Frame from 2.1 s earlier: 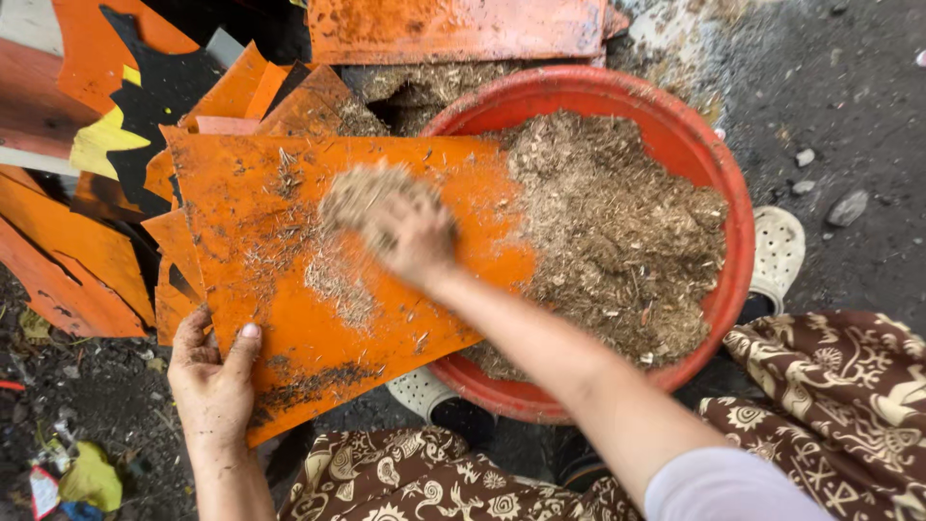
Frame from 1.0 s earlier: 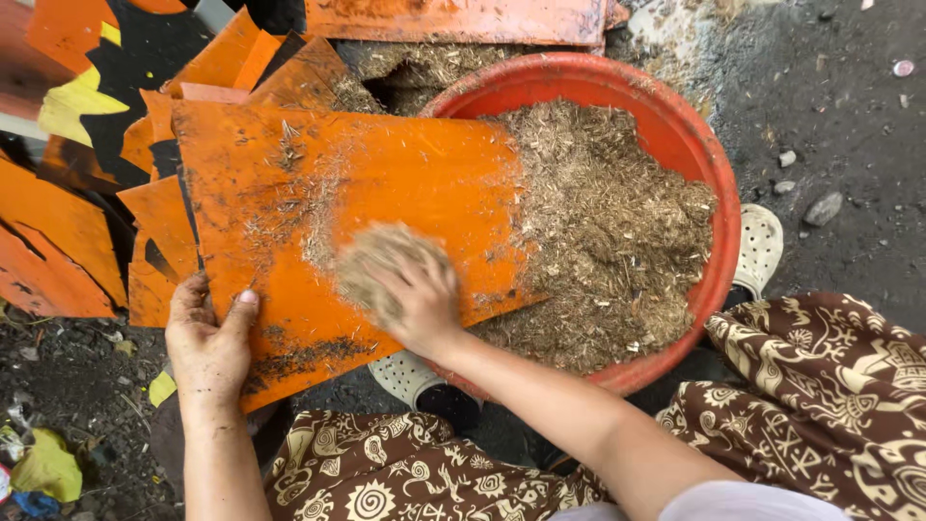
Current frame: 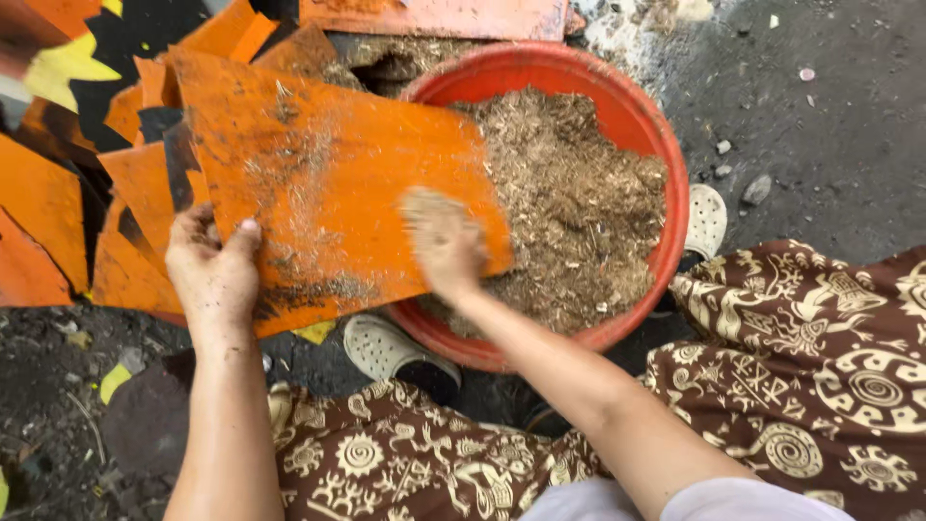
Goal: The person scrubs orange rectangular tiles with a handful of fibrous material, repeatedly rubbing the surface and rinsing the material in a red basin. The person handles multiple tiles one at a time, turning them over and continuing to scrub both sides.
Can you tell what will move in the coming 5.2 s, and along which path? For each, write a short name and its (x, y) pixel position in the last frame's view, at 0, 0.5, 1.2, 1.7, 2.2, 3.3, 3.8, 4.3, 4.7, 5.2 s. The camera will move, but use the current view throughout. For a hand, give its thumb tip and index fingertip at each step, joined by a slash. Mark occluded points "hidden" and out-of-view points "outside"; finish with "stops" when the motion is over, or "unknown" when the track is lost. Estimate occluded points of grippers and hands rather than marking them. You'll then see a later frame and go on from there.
orange rectangular tile: (333, 191) (343, 192) (347, 206) (359, 202) (360, 188) (370, 185) (366, 171) (360, 186) (359, 191) (357, 182)
handful of brown fibrous material: (431, 217) (467, 209) (377, 204) (464, 201) (503, 139) (474, 151) (487, 177) (473, 176) (484, 98) (504, 211)
left hand: (246, 212)/(216, 191) (254, 215)/(226, 193) (251, 259)/(213, 247) (435, 232)/(382, 186) (452, 241)/(401, 170) (450, 237)/(403, 167) (445, 237)/(400, 167) (447, 239)/(402, 169) (449, 243)/(404, 174) (460, 234)/(415, 185)
right hand: (429, 226)/(442, 208) (454, 212)/(451, 194) (380, 239)/(358, 207) (448, 230)/(448, 196) (486, 161)/(499, 121) (457, 148)/(461, 108) (485, 195)/(475, 160) (463, 180)/(479, 153) (471, 113)/(479, 80) (503, 237)/(480, 207)

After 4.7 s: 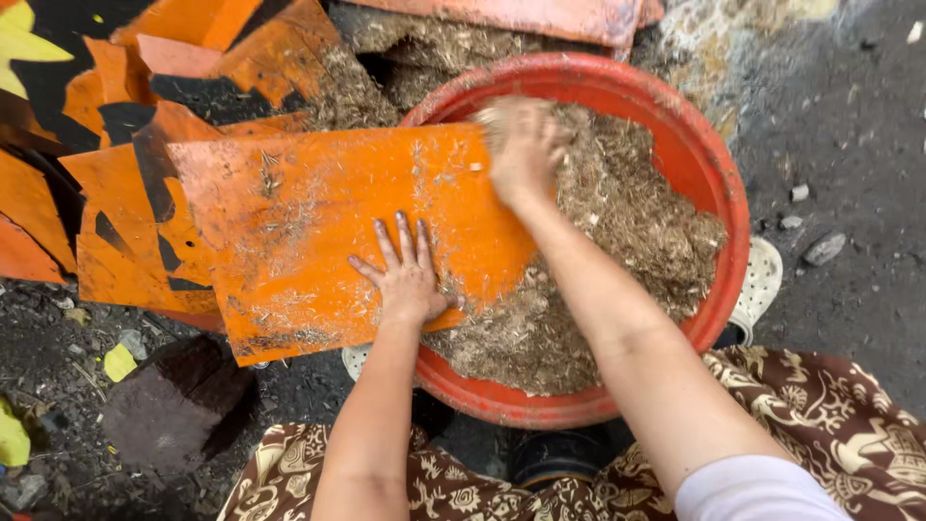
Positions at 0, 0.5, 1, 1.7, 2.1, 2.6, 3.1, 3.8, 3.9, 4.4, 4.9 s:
orange rectangular tile: (365, 234) (363, 225) (379, 212) (384, 217) (370, 225) (400, 197) (445, 196) (442, 189) (438, 192) (448, 175) (450, 183)
handful of brown fibrous material: (518, 127) (525, 266) (583, 237) (512, 269) (594, 260) (599, 258) (643, 215) (549, 340) (554, 361) (506, 313) (525, 347)
left hand: (460, 299)/(417, 217) (474, 287)/(428, 234) (448, 302)/(440, 296) (467, 287)/(467, 277) (432, 310)/(419, 298) (424, 271)/(413, 257) (449, 279)/(430, 274) (454, 284)/(433, 284) (452, 285)/(431, 280) (473, 282)/(438, 270) (474, 279)/(439, 266)
right hand: (501, 144)/(515, 103) (520, 296)/(499, 257) (575, 256)/(581, 216) (510, 278)/(510, 240) (576, 257)/(587, 229) (582, 276)/(634, 233) (632, 240)/(655, 197) (561, 383)/(537, 358) (571, 387)/(543, 371) (527, 345)/(507, 332) (541, 363)/(526, 348)

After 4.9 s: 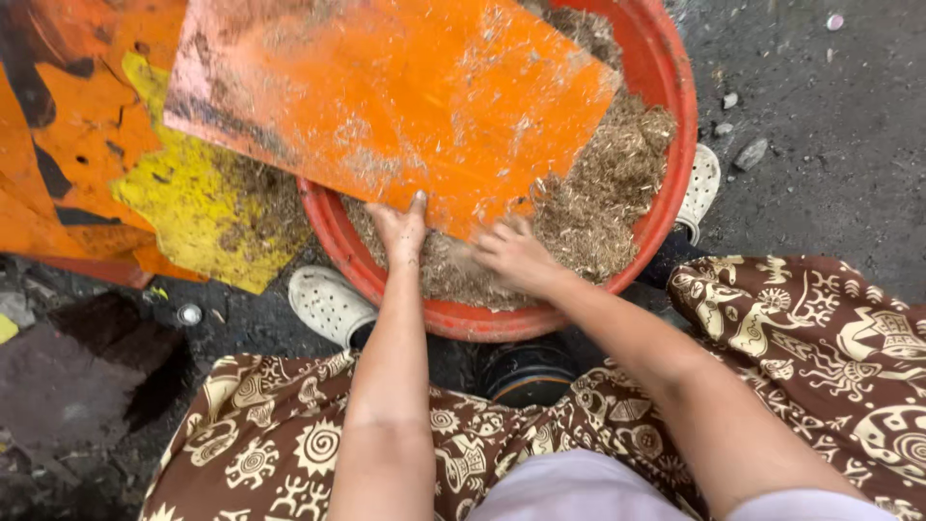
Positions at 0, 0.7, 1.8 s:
orange rectangular tile: (388, 90) (385, 95) (345, 69)
handful of brown fibrous material: (477, 249) (518, 251) (566, 125)
left hand: (419, 194)/(382, 185) (420, 194)/(381, 180) (330, 167)/(340, 167)
right hand: (494, 263)/(479, 250) (523, 262)/(499, 238) (548, 159)/(545, 108)

